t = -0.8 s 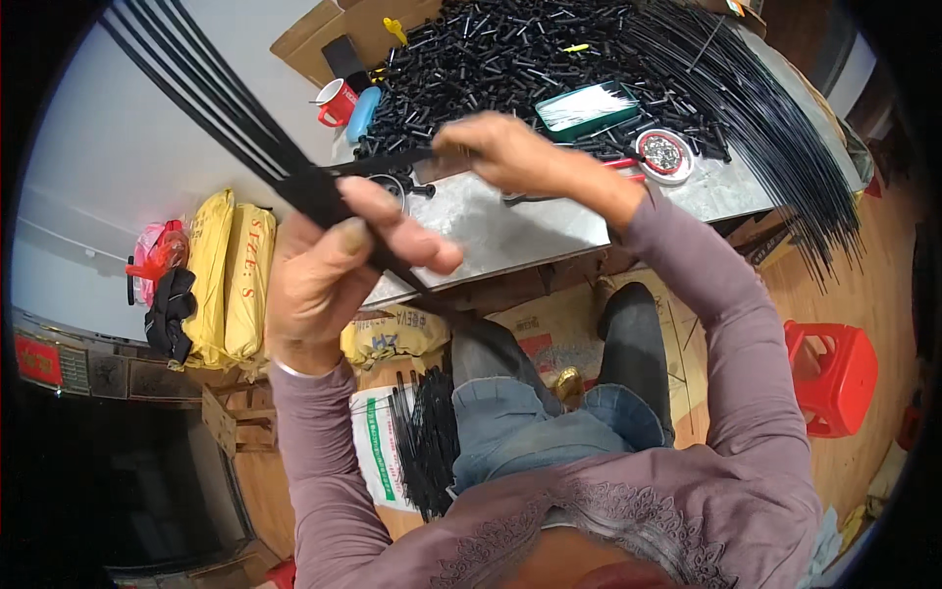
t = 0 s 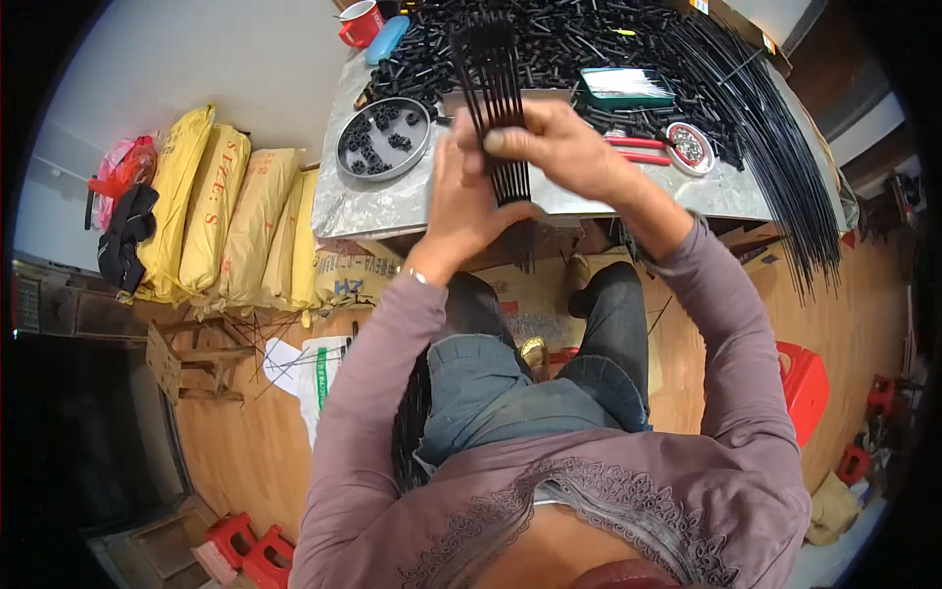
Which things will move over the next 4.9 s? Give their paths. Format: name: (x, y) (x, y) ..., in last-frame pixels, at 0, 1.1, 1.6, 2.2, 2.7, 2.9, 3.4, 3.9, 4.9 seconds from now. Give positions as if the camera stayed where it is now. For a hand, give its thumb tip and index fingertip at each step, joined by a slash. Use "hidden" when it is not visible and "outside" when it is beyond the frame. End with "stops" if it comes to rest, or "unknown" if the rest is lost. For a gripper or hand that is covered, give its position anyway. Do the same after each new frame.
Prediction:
bundle of black umbrella ribs: (503, 147) (505, 159) (509, 161) (510, 166) stops
thin metal wire: hidden hidden (542, 85) (531, 81) (532, 78) (537, 75) (544, 90) (527, 84) (506, 73)
left hand: (533, 219)/(509, 147) (514, 110)/(524, 102) (514, 103)/(527, 96) (522, 106)/(535, 101) (521, 104)/(535, 99) (522, 106)/(536, 98) (537, 118)/(555, 108) (526, 132)/(536, 109) (541, 155)/(538, 136)
right hand: (492, 136)/(467, 137) (621, 76)/(621, 75) (566, 74)/(565, 67) (545, 82)/(552, 74) (556, 80)/(561, 71) (573, 75)/(570, 65) (566, 85)/(560, 75) (542, 85)/(536, 71) (492, 100)/(477, 64)

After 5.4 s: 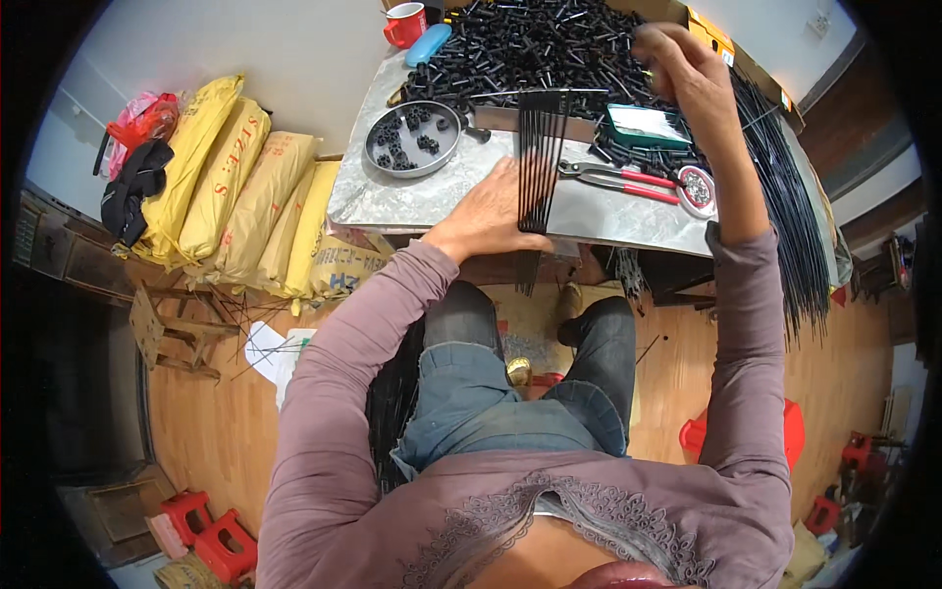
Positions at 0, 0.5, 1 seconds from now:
bundle of black umbrella ribs: (536, 184) (548, 201) (551, 216)
thin metal wire: (539, 91) (577, 164) (584, 193)
right hand: (649, 54)/(638, 47) (659, 123)/(662, 121) (660, 114)/(663, 113)

